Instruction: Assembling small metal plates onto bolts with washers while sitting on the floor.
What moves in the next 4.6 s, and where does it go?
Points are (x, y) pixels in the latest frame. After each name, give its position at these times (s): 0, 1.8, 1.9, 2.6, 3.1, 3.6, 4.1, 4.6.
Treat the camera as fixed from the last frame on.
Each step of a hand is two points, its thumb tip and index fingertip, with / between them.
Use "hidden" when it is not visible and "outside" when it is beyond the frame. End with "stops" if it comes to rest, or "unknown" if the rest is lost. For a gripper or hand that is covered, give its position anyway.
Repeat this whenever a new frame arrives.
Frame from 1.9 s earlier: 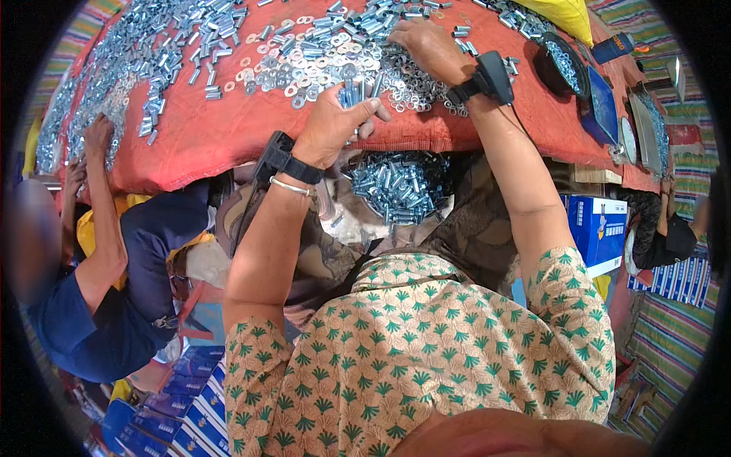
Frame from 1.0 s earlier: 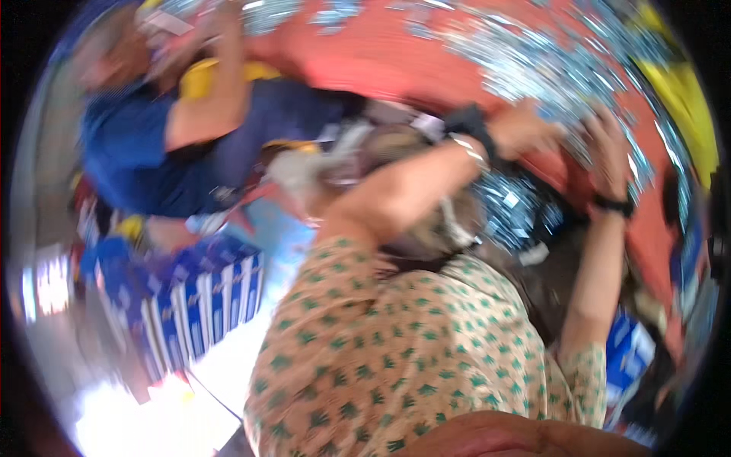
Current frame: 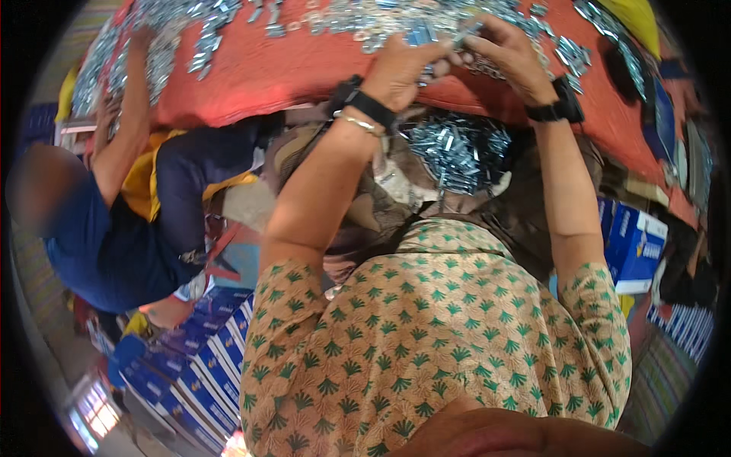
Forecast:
bunch of silver bolts: (419, 38) (421, 49) (421, 49) (410, 39) (434, 56) (438, 56) (435, 45) (441, 49)
silver bolt: (453, 43) (456, 48) (456, 49) (443, 31) (468, 55) (466, 58) (467, 41) (475, 48)
silver metal sleeve: (460, 38) (459, 42) (459, 43) (443, 29) (468, 54) (467, 56) (467, 41) (475, 48)
left hand: (453, 45)/(456, 47) (447, 52)/(446, 52) (448, 52)/(447, 51) (438, 41)/(433, 45) (457, 60)/(455, 59) (464, 62)/(461, 59) (463, 52)/(459, 54) (469, 57)/(464, 57)
right hand: (469, 38)/(462, 36) (476, 32)/(476, 29) (476, 33)/(477, 29) (473, 66)/(471, 61) (485, 39)/(486, 39) (482, 49)/(483, 42) (538, 42)/(538, 38) (503, 33)/(504, 25)

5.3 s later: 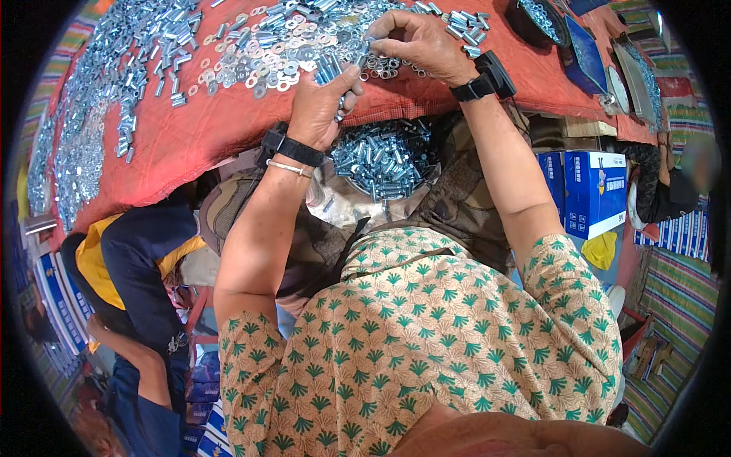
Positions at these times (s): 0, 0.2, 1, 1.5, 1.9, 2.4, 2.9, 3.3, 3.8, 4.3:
bunch of silver bolts: (328, 71) (331, 72) (328, 70) (327, 72) (326, 72) (294, 72) (329, 88) (298, 67) (296, 72) (302, 69)
silver bolt: (361, 59) (365, 62) (361, 63) (360, 64) (357, 66) (323, 57) (375, 102) hidden hidden hidden
silver metal sleeve: (361, 59) (365, 62) (361, 63) (360, 64) (357, 66) (323, 57) (371, 101) hidden hidden hidden
silver bolt: hidden hidden hidden hidden hidden hidden hidden (310, 62) (312, 56) (330, 62)
silver metal sleeve: hidden hidden hidden hidden hidden hidden hidden hidden (330, 21) (334, 55)
left hand: (354, 70)/(350, 68) (359, 73)/(355, 71) (357, 73)/(354, 71) (356, 73)/(353, 73) (353, 72)/(350, 71) (320, 62)/(315, 64) (351, 92)/(351, 89) (323, 70)/(326, 69) (317, 67)/(320, 66) (330, 71)/(332, 71)
right hand: (374, 45)/(371, 38) (379, 54)/(368, 43) (367, 50)/(362, 48) (364, 59)/(361, 53) (357, 51)/(356, 46) (359, 44)/(361, 12) (389, 15)/outside (310, 12)/(311, 10) (332, 18)/(331, 12) (340, 45)/(337, 43)

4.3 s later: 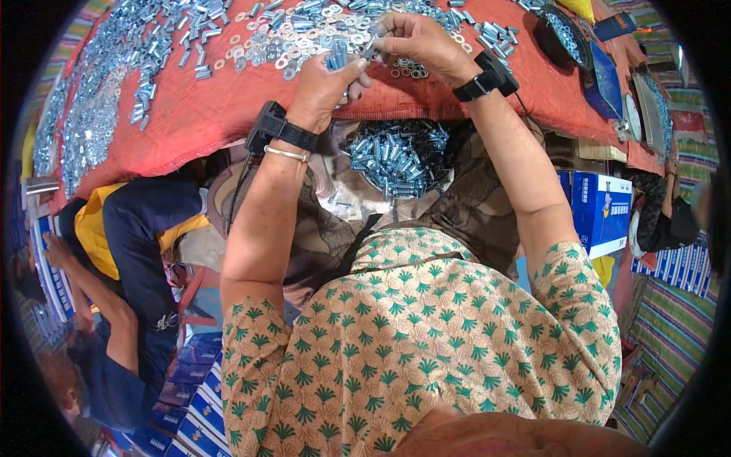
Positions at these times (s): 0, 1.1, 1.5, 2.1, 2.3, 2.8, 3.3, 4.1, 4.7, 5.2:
bunch of silver bolts: (337, 57) (311, 63) (296, 57) (307, 56) (285, 55) (277, 49) (287, 55) (386, 85) (391, 58) (361, 39)
silver bolt: (365, 55) (342, 46) (325, 35) (336, 38) (314, 31) (308, 25) (317, 31) (419, 77) (424, 51) (390, 24)
silver metal sleeve: (370, 48) (342, 44) (325, 34) (336, 37) (314, 31) (308, 25) (317, 31) (419, 77) (424, 51) (390, 24)
left hand: (364, 63)/(366, 64) (339, 54)/(339, 61) (324, 49)/(324, 56) (336, 49)/(334, 52) (317, 45)/(318, 51) (310, 37)/(311, 41) (319, 41)/(319, 44) (416, 86)/(415, 93) (421, 59)/(417, 62) (389, 31)/(388, 37)
right hand: (378, 39)/(375, 37) (375, 27)/(375, 25) (351, 51)/(353, 43) (347, 29)/(353, 24) (354, 36)/(355, 30) (377, 38)/(372, 34) (350, 44)/(352, 42) (438, 63)/(436, 57) (467, 70)/(469, 53) (448, 21)/(443, 14)

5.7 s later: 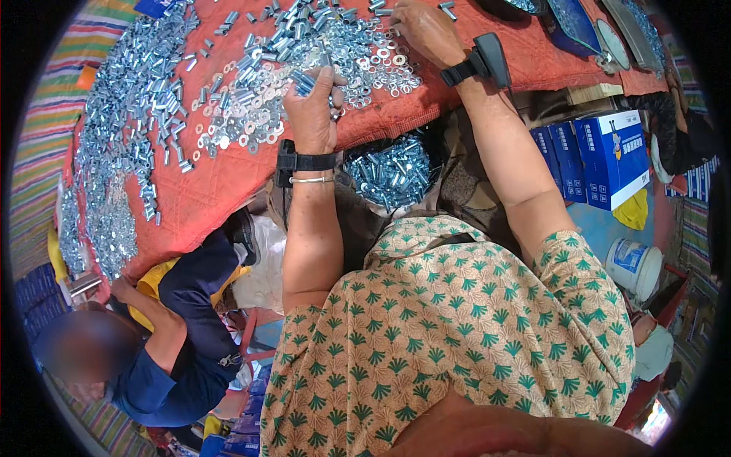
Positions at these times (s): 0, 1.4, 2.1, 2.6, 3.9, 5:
bunch of silver bolts: (304, 83) (313, 78) (317, 78) (323, 77) (333, 80) (322, 79)
silver bolt: (328, 62) (342, 59) (346, 60) (352, 60) (363, 66) (353, 63)
silver metal sleeve: (328, 62) (342, 59) (346, 60) (352, 60) (363, 66) (353, 63)
left hand: (327, 68)/(327, 73) (339, 67)/(340, 71) (344, 70)/(346, 71) (350, 69)/(350, 71) (363, 75)/(360, 75) (352, 71)/(349, 72)
right hand: (398, 27)/(396, 24) (381, 56)/(380, 48) (385, 43)/(391, 38) (377, 35)/(374, 27) (368, 54)/(358, 44) (355, 55)/(348, 35)

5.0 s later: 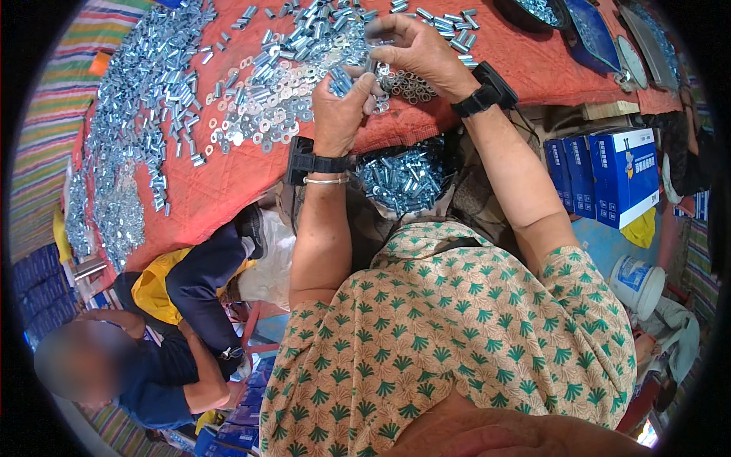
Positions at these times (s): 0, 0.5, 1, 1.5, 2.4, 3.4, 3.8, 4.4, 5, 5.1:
bunch of silver bolts: (339, 82) (323, 84) (348, 105) (305, 80) (345, 81) (295, 81) (319, 77) (297, 77) stops
silver bolt: (371, 67) (354, 66) hidden hidden hidden hidden hidden hidden hidden hidden
silver metal sleeve: (371, 67) (354, 66) hidden hidden hidden hidden hidden hidden hidden hidden
silver bolt: hidden hidden hidden (320, 63) (367, 72) (321, 54) (348, 56) (321, 50) stops
silver metal sleeve: hidden hidden hidden hidden (371, 65) (321, 54) (348, 56) (321, 50) stops
left hand: (369, 76)/(367, 76) (349, 70)/(347, 72) (374, 106)/(378, 99) (330, 71)/(337, 70) (368, 83)/(363, 85) (320, 64)/(319, 69) (344, 65)/(348, 70) (321, 60)/(323, 62) stops
right hand: (373, 60)/(367, 39) (368, 63)/(369, 21) (398, 24)/(399, 1) (348, 16)/(337, 12) (392, 55)/(379, 44) (363, 56)/(360, 46) (369, 31)/(368, 26) (368, 39)/(368, 31) (363, 48)/(361, 40) (358, 47)/(355, 41)

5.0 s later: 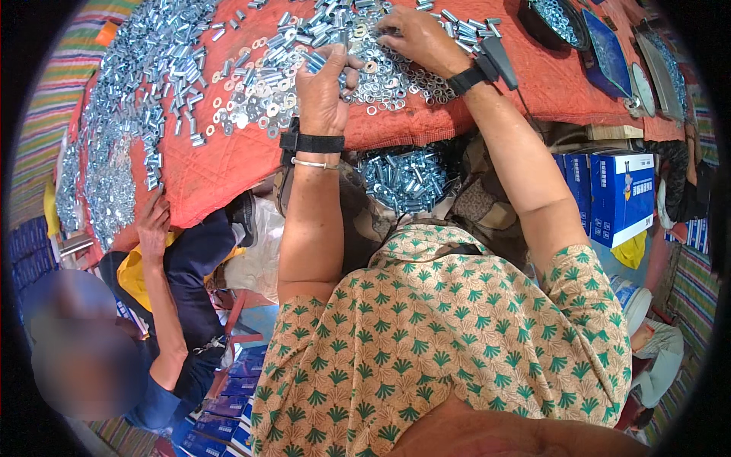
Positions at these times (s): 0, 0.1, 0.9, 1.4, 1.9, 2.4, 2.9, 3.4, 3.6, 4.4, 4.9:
bunch of silver bolts: (314, 63) (318, 62) (333, 60) (329, 60) (346, 64) (348, 67) (347, 66) (342, 66) (333, 64) (361, 100) (310, 67)
silver bolt: (343, 38) (347, 38) (366, 39) (362, 41) (382, 51) (386, 56) (385, 54) (378, 52) (366, 48) (426, 140) hidden
silver metal sleeve: (343, 38) (347, 38) (366, 39) (362, 41) (382, 51) (386, 56) (385, 54) (378, 52) (366, 48) (424, 138) hidden
left hand: (341, 48)/(340, 50) (344, 49)/(341, 51) (359, 49)/(366, 49) (358, 48)/(358, 51) (375, 59)/(375, 62) (381, 66)/(377, 65) (377, 63)/(371, 63) (373, 60)/(368, 61) (359, 54)/(357, 56) (386, 102)/(392, 98) (328, 53)/(337, 48)
right hand: (383, 42)/(381, 33) (377, 40)/(375, 34) (381, 24)/(379, 17) (390, 44)/(391, 34) (398, 39)/(386, 25) (398, 45)/(395, 40) (387, 41)/(388, 37) (379, 39)/(380, 35) (374, 37)/(366, 14) (395, 16)/(389, 3) (351, 14)/(349, 8)

